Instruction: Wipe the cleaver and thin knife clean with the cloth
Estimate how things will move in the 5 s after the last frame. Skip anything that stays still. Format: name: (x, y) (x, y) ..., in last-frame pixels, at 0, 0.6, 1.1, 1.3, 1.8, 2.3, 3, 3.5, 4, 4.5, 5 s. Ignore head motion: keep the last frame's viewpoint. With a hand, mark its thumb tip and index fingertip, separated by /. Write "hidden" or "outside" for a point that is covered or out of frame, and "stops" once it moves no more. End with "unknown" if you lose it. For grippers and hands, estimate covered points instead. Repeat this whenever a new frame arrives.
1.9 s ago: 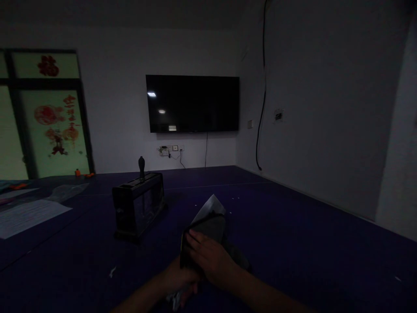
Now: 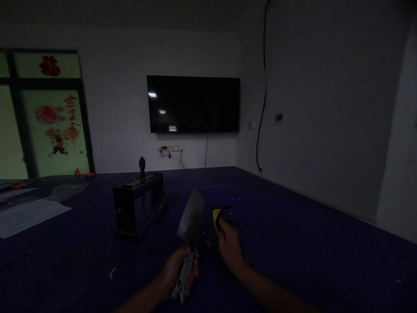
left hand: (190, 245)/(199, 257) (193, 244)/(187, 246) (197, 249)/(191, 248) (195, 247)/(190, 249) (196, 248)/(193, 250) (193, 245)/(190, 251) (179, 232)/(188, 248) (180, 232)/(190, 248) (178, 231)/(189, 245) (182, 230)/(190, 248) (183, 231)/(192, 250)
right hand: (221, 232)/(213, 216) (221, 232)/(213, 218) (217, 237)/(207, 234) (217, 238)/(207, 234) (216, 239)/(207, 235) (219, 236)/(208, 224) (207, 246)/(192, 242) (211, 241)/(195, 235) (209, 243)/(193, 237) (214, 240)/(197, 233) (215, 238)/(199, 232)

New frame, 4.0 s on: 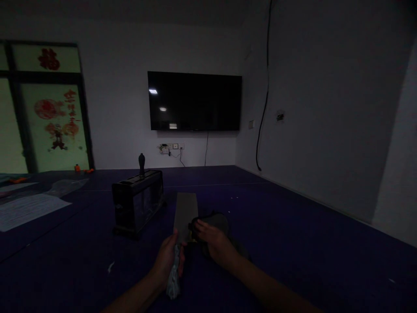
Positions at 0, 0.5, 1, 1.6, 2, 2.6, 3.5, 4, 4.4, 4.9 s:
steel cleaver with marbled handle: (183, 230) (187, 231) (189, 233) (187, 231) (191, 235) (191, 234) (195, 237) (194, 238) (191, 234) (192, 224)
gray and yellow cloth: (217, 224) (217, 224) (220, 222) (216, 223) (221, 221) (219, 222) (224, 219) (223, 219) (220, 222) (212, 230)
left hand: (176, 227)/(186, 241) (180, 226)/(187, 244) (181, 228)/(189, 247) (180, 227)/(187, 244) (183, 229)/(188, 248) (182, 229)/(189, 248) (186, 231)/(190, 252) (186, 233)/(190, 252) (183, 232)/(189, 249) (182, 230)/(188, 247)
right hand: (207, 240)/(191, 234) (211, 237)/(195, 230) (213, 236)/(197, 229) (208, 239)/(194, 234) (216, 230)/(201, 219) (215, 231)/(200, 221) (220, 227)/(207, 212) (220, 228)/(207, 213) (211, 235)/(198, 230) (202, 253)/(191, 248)

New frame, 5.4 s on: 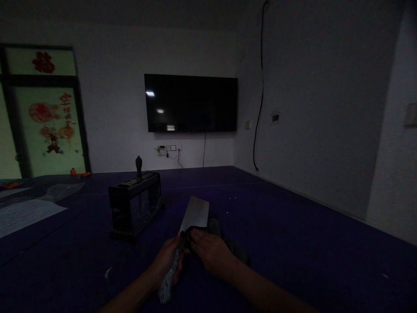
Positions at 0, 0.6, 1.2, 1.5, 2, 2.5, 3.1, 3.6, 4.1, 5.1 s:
steel cleaver with marbled handle: (190, 224) (189, 238) (190, 226) (193, 223) (191, 243) (190, 244) (194, 227) (191, 244) (195, 245) (194, 226)
gray and yellow cloth: (212, 231) (216, 226) (211, 234) (212, 232) (217, 228) (217, 227) (213, 233) (217, 227) (219, 222) (214, 232)
left hand: (182, 232)/(187, 250) (181, 232)/(190, 251) (181, 232)/(190, 250) (182, 233)/(189, 253) (182, 234)/(191, 258) (182, 233)/(191, 257) (183, 235)/(189, 255) (184, 233)/(193, 258) (185, 234)/(193, 260) (180, 232)/(189, 261)
right hand: (197, 250)/(187, 242) (205, 239)/(194, 229) (193, 259)/(182, 250) (196, 251)/(185, 240) (206, 235)/(196, 227) (205, 242)/(193, 234) (200, 256)/(188, 250) (206, 238)/(195, 230) (214, 226)/(206, 214) (199, 258)/(186, 248)

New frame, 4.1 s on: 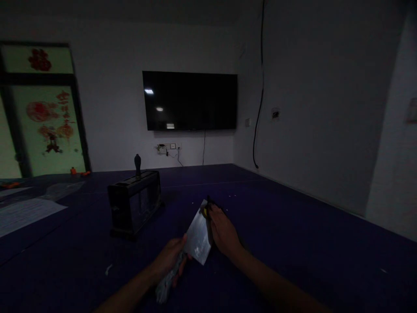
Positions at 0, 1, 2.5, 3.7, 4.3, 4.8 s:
steel cleaver with marbled handle: (195, 242) (194, 223) (198, 219) (199, 218) (189, 245) (189, 245)
gray and yellow cloth: (219, 219) (214, 230) (215, 232) (217, 231) (220, 231) (221, 229)
left hand: (185, 232)/(193, 257) (179, 230)/(188, 257) (176, 229)/(192, 256) (176, 229)/(193, 256) (182, 231)/(191, 259) (182, 230)/(195, 257)
right hand: (214, 224)/(206, 211) (199, 255)/(186, 245) (197, 252)/(183, 241) (195, 253)/(182, 242) (197, 247)/(185, 234) (199, 247)/(186, 236)

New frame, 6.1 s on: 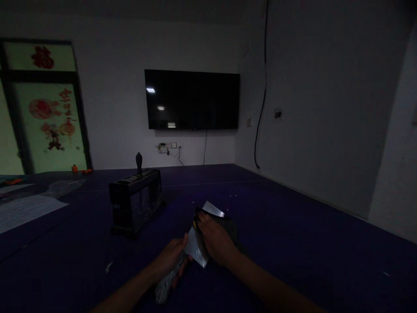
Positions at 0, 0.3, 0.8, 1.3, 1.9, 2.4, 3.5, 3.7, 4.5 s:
left hand: (185, 232)/(195, 261) (189, 235)/(195, 259) (199, 261)/(196, 257) (199, 267)/(194, 261) (198, 265)/(194, 259) (199, 268)/(195, 262) stops
right hand: (206, 234)/(193, 221) (205, 238)/(192, 225) (203, 240)/(190, 226) (209, 232)/(196, 218) (205, 236)/(192, 224) (209, 229)/(198, 216) (210, 229)/(199, 216) (212, 226)/(203, 213) (213, 222)/(205, 209)

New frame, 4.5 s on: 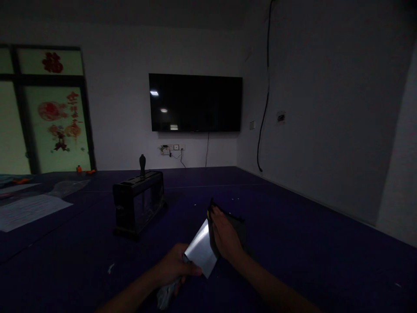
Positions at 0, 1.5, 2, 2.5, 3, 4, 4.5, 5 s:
steel cleaver with marbled handle: (199, 250) (186, 227) (185, 229) (184, 232) (186, 230) (187, 229) (185, 231) (190, 227)
gray and yellow cloth: (235, 228) (215, 235) (216, 236) (219, 237) stops
left hand: (202, 274)/(198, 267) (182, 233)/(186, 251) (175, 229)/(184, 255) (175, 229)/(188, 249) (174, 229)/(185, 254) (176, 231)/(188, 254) (177, 230)/(187, 254) (178, 231)/(187, 259)
right hand: (215, 225)/(207, 212) (202, 261)/(188, 250) (201, 263)/(188, 251) (203, 256)/(191, 244) (196, 268)/(181, 253) (197, 267)/(181, 252) (201, 257)/(189, 240) (198, 261)/(185, 245)

